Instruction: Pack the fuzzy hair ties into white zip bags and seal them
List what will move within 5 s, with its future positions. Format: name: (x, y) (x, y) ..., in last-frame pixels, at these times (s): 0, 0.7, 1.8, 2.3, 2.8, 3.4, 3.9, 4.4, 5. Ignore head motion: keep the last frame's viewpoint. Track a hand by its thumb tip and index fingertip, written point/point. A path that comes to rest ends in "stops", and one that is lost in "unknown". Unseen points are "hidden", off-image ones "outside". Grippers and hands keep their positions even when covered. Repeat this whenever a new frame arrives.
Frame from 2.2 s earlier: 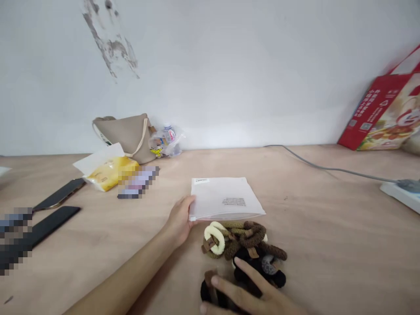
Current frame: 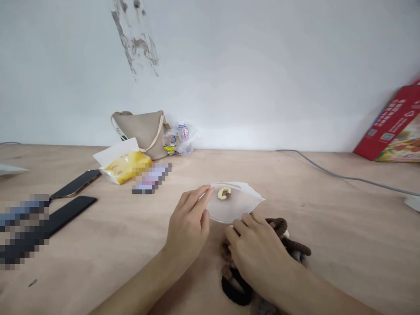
white zip bag: (233, 200) (231, 202) (238, 206) (246, 210) (242, 210) (240, 211) (235, 213) stops
cream fuzzy hair tie: (224, 193) (222, 193) (223, 196) (231, 199) (228, 198) (227, 199) hidden hidden hidden
cream fuzzy hair tie: hidden (239, 233) (230, 206) (238, 209) (234, 208) (233, 210) (229, 216) stops
cream fuzzy hair tie: (285, 234) (285, 234) (285, 234) (285, 234) (285, 234) (294, 211) (221, 207) (216, 209) (215, 210)
cream fuzzy hair tie: hidden hidden (267, 265) (267, 265) (267, 265) (267, 265) (267, 265) (267, 265) (284, 258)
left hand: (200, 206)/(217, 188) (200, 208)/(216, 189) (206, 215)/(224, 194) (214, 218)/(232, 193) (210, 217)/(229, 191) (209, 219)/(229, 190) (205, 219)/(220, 188) stops
right hand: (235, 245)/(234, 246) (242, 235)/(243, 236) (286, 213)/(276, 209) (287, 219)/(281, 218) (296, 221)/(281, 223) (290, 219)/(289, 221) (273, 249)/(258, 242) (308, 245)/(293, 238) (290, 243)/(281, 242)

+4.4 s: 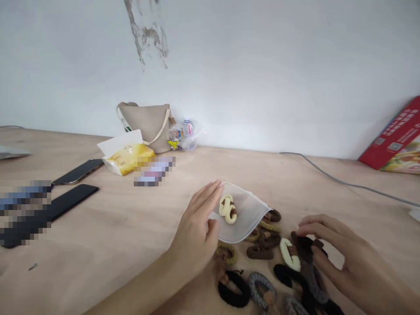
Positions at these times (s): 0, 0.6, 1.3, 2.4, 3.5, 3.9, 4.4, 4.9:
white zip bag: (240, 212) (241, 212) (237, 214) (216, 187) (222, 195) (235, 203) (235, 201) (240, 203)
cream fuzzy hair tie: (289, 254) (287, 259) (239, 218) (219, 190) (222, 197) (229, 200) (229, 199) (232, 201)
brown fuzzy hair tie: hidden hidden hidden hidden (273, 243) (287, 230) hidden hidden
olive fuzzy hair tie: (226, 255) (226, 255) (226, 255) (226, 255) (253, 250) (258, 250) (268, 249) (280, 248)
left hand: (208, 217)/(226, 185) (209, 218)/(227, 186) (210, 219)/(224, 187) (197, 195)/(195, 165) (203, 200)/(206, 170) (211, 207)/(223, 180) (212, 206)/(222, 179) (213, 209)/(225, 184)
right hand: (311, 248)/(296, 240) (294, 245)/(285, 244) (278, 230)/(258, 228) (232, 254)/(223, 227) (224, 306)/(207, 294) (240, 308)/(235, 263) (257, 263)/(251, 232) (271, 221)/(267, 226)

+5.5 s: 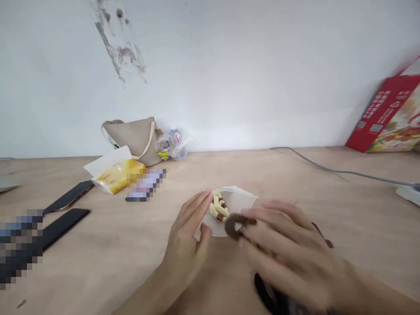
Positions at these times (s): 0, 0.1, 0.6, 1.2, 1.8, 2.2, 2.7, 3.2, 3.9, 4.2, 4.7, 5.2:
white zip bag: (230, 209) (227, 212) (234, 212) (238, 204) (241, 212) (242, 212) (241, 214) (241, 213) (242, 213) (228, 201) (237, 210) (237, 210)
cream fuzzy hair tie: (219, 208) (218, 211) (223, 214) (231, 213) (232, 214) (233, 214) hidden hidden hidden hidden hidden hidden
brown fuzzy hair tie: (238, 226) (230, 207) (235, 203) (240, 198) (246, 199) (244, 200) (243, 200) (242, 200) (243, 199) (234, 193) (235, 198) (234, 198)
brown fuzzy hair tie: hidden hidden (296, 236) (294, 234) (236, 209) (237, 196) (235, 196) (235, 196) hidden hidden hidden hidden
brown fuzzy hair tie: (295, 228) (295, 228) (295, 228) (295, 228) (295, 228) (311, 235) (232, 211) (231, 209) hidden hidden hidden hidden
brown fuzzy hair tie: (293, 254) (293, 254) (293, 254) (293, 254) (293, 254) (293, 254) (282, 243) (272, 233) (230, 216) (213, 209) (218, 216) (217, 216)
olive fuzzy hair tie: (260, 250) (260, 250) (260, 250) (260, 250) (260, 250) (260, 250) (260, 250) (260, 250) (260, 250) (260, 250) (255, 250) (234, 209)
left hand: (201, 222)/(216, 197) (201, 222)/(216, 197) (207, 219)/(222, 206) (206, 200)/(225, 179) (212, 216)/(231, 187) (210, 219)/(231, 188) (211, 220)/(230, 188) (211, 224)/(231, 189) (213, 224)/(230, 188) (208, 213)/(216, 178) (210, 220)/(226, 187) (209, 220)/(223, 184)
right hand: (264, 243)/(248, 248) (258, 231)/(246, 235) (309, 238)/(296, 234) (304, 232)/(294, 234) (293, 214)/(275, 205) (311, 236)/(304, 235) (281, 233)/(267, 237) (285, 242)/(280, 253) (269, 247)/(249, 236) (272, 235)/(250, 220) (267, 255)/(251, 258) (276, 239)/(265, 239)

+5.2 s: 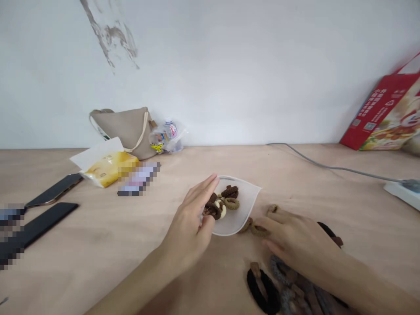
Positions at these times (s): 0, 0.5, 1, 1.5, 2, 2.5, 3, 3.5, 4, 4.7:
olive fuzzy hair tie: (260, 228) (226, 194) (221, 197) hidden hidden hidden hidden hidden hidden hidden
olive fuzzy hair tie: (272, 210) (277, 216) (281, 222) (229, 202) (231, 201) hidden hidden hidden hidden hidden
olive fuzzy hair tie: (245, 226) (247, 224) (248, 223) (249, 222) (231, 210) (231, 209) (230, 209) (228, 207) (229, 211) (230, 210)
black fuzzy hair tie: (330, 234) (330, 234) (330, 234) (330, 234) (330, 234) (330, 234) (329, 242) (318, 232) (222, 200) (223, 199)
black fuzzy hair tie: (309, 267) (309, 267) (309, 267) (309, 267) (309, 267) (309, 267) (309, 267) (309, 267) (302, 264) (293, 261)
right hand: (270, 232)/(260, 233) (272, 219)/(256, 212) (283, 236)/(272, 238) (255, 233)/(246, 238) (271, 236)/(253, 238) unknown

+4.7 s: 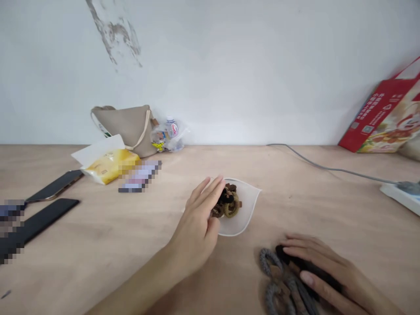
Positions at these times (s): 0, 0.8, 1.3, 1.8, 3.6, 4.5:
black fuzzy hair tie: (292, 257) (290, 249) (290, 249) (290, 249) (239, 195) (240, 195)
black fuzzy hair tie: (349, 293) (349, 293) (349, 293) (351, 283) (225, 199) hidden
gray fuzzy hair tie: hidden (312, 247) (220, 216) (227, 214) (225, 219) hidden
gray fuzzy hair tie: (303, 296) (303, 296) (303, 296) (303, 296) hidden (229, 220)
gray fuzzy hair tie: (271, 263) (271, 263) (271, 263) (271, 263) (271, 263) (256, 260)
gray fuzzy hair tie: (278, 298) (278, 298) (278, 298) (278, 298) (278, 298) (266, 257)
right hand: (302, 278)/(283, 251) (311, 246)/(301, 239) (271, 221)/(262, 215) (328, 266)/(336, 271) unknown

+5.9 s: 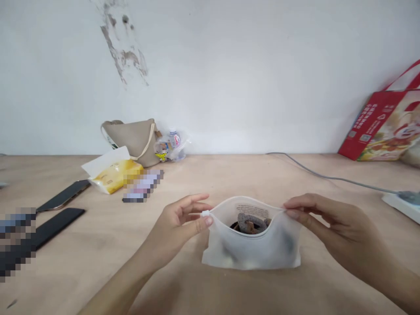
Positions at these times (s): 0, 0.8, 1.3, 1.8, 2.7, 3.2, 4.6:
white zip bag: (251, 236) (228, 235) (248, 269) (250, 250) (250, 257) (248, 259) (236, 242)
left hand: (212, 216)/(212, 199) (195, 216)/(190, 229) (247, 271)/(232, 208) (269, 270)/(248, 217) (262, 293)/(244, 222) (236, 298)/(224, 226) (291, 271)/(291, 291)
right hand: (290, 213)/(285, 210) (243, 207)/(234, 214) (264, 268)/(254, 227) (240, 283)/(225, 236) (258, 281)/(255, 221) (270, 276)/(272, 227) (282, 238)/(297, 262)

